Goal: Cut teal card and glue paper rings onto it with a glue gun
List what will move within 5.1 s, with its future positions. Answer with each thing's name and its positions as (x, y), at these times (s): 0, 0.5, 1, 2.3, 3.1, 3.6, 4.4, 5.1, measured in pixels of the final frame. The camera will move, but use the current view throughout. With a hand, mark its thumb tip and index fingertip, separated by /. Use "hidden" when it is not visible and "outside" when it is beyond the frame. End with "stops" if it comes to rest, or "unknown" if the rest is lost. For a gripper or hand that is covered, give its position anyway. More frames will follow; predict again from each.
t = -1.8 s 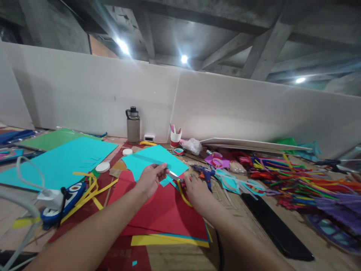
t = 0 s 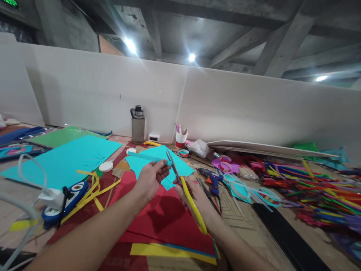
yellow-handled scissors: (184, 186) (200, 174) (187, 184) (186, 186) (186, 186) (185, 186) (186, 187) (194, 179)
long teal card strip: (149, 157) (158, 162) (152, 158) (151, 158) (151, 159) (151, 159) (151, 156) (155, 161)
left hand: (166, 160)/(163, 162) (175, 167)/(172, 170) (168, 161)/(166, 163) (168, 162)/(167, 163) (169, 162)/(167, 164) (169, 162)/(167, 164) (168, 162)/(167, 163) (172, 164)/(169, 167)
right hand: (176, 187)/(175, 188) (186, 176)/(190, 167) (178, 183)/(177, 183) (175, 187)/(179, 192) (175, 185)/(179, 191) (176, 187)/(180, 192) (177, 188)/(182, 192) (184, 178)/(185, 173)

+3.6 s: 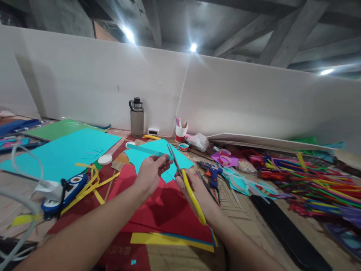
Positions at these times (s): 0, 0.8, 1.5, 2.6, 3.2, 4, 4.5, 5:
yellow-handled scissors: (184, 178) (185, 179) (194, 171) (199, 172) (198, 167) (189, 177) stops
long teal card strip: (149, 151) (150, 149) (154, 153) (171, 172) (166, 186) (172, 184) stops
left hand: (168, 155)/(166, 156) (167, 154)/(166, 156) (171, 157)/(169, 160) (185, 176)/(185, 175) (184, 171)/(183, 173) (178, 157)/(175, 158) stops
right hand: (175, 179)/(179, 184) (176, 180)/(181, 185) (183, 171)/(185, 165) (190, 179)/(187, 166) (187, 176)/(188, 159) (178, 179)/(181, 178) stops

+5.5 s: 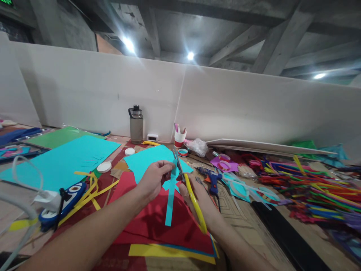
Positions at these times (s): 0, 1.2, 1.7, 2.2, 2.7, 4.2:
right hand: (177, 187)/(177, 184) (177, 187)/(178, 184) (177, 187)/(178, 185) (177, 187)/(182, 189) stops

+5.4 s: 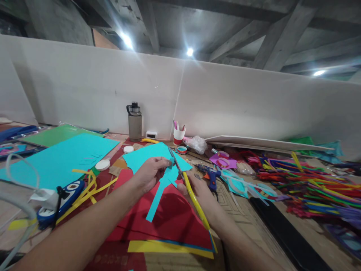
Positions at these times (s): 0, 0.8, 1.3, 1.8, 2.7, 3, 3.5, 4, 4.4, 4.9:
yellow-handled scissors: (188, 182) (186, 185) (185, 189) (192, 177) (209, 170) (215, 173) (204, 177) (196, 173) (193, 175) (201, 174)
long teal card strip: (159, 192) (143, 188) (135, 185) (137, 188) (172, 160) (181, 152) (167, 157) (179, 170) (181, 176) (190, 170)
left hand: (173, 163)/(172, 166) (167, 166)/(165, 166) (161, 169)/(162, 170) (163, 176)/(161, 177) (163, 156)/(162, 157) (183, 167)/(180, 165) (183, 167)/(177, 172) (181, 185)/(175, 187) (178, 192)/(176, 194) (188, 182)/(183, 187)
right hand: (177, 186)/(181, 188) (176, 188)/(181, 191) (175, 194)/(182, 196) (179, 181)/(181, 177) (195, 169)/(201, 163) (201, 166)/(207, 163) (189, 170)/(195, 165) (183, 174)/(187, 165) (179, 184)/(183, 173) (185, 175)/(190, 171)

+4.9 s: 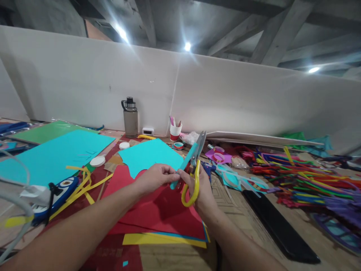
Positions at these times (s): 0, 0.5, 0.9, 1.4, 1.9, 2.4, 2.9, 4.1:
yellow-handled scissors: (195, 169) (185, 176) (178, 182) (177, 183) (177, 182) (177, 183) (177, 186) (166, 202)
long teal card strip: (184, 165) (161, 148) (161, 148) (162, 149) (163, 148) (162, 149) hidden hidden
left hand: (182, 177)/(177, 182) (157, 158)/(154, 162) (155, 161)/(152, 164) (153, 162)/(150, 165) (153, 162)/(148, 165) (153, 163)/(148, 165) (152, 168)/(147, 170) (160, 162)/(156, 162)

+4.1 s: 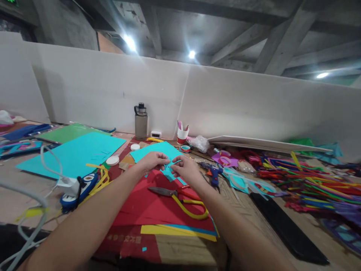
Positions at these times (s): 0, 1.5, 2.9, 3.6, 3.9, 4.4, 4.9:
small teal card cutout: (167, 163) (163, 163) (165, 162) (170, 166) (173, 165) stops
left hand: (172, 161)/(167, 161) (169, 160)/(164, 161) (170, 159)/(164, 162) (173, 161)/(169, 162) (175, 159)/(173, 163) (179, 161)/(174, 165) (179, 163)/(173, 165)
right hand: (171, 165)/(173, 162) (170, 177)/(168, 178) (175, 173)/(172, 174) (182, 161)/(179, 163) (182, 160)/(178, 162) (179, 160)/(182, 155) (181, 160)/(183, 159)

